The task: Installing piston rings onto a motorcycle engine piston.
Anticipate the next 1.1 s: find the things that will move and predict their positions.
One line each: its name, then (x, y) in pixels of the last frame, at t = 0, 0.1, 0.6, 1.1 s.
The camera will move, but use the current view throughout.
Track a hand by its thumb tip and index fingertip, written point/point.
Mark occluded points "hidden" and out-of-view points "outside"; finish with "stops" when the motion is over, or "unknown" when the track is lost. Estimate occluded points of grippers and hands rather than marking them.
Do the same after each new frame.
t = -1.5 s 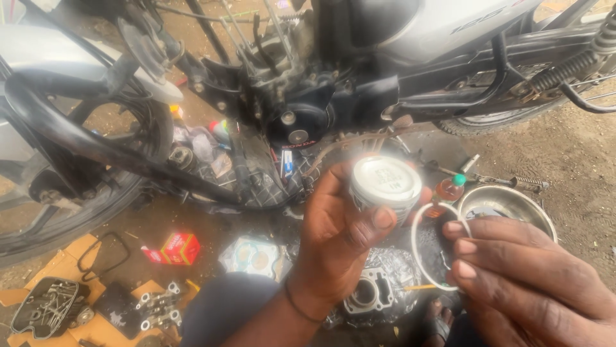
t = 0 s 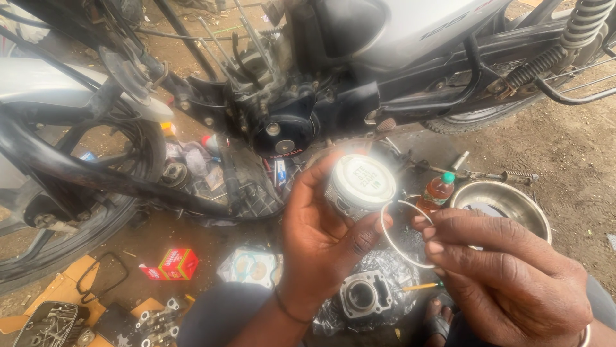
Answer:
silver engine piston: (361, 186) (362, 186) (359, 189) (377, 199)
thin metal piston ring: (411, 234) (410, 236) (401, 232) (424, 234)
left hand: (384, 220)/(346, 158) (385, 221)/(348, 159) (389, 217)/(348, 160) (388, 227)/(371, 173)
right hand: (435, 258)/(439, 250) (435, 260)/(437, 249) (428, 253)/(430, 245) (451, 244)/(450, 233)

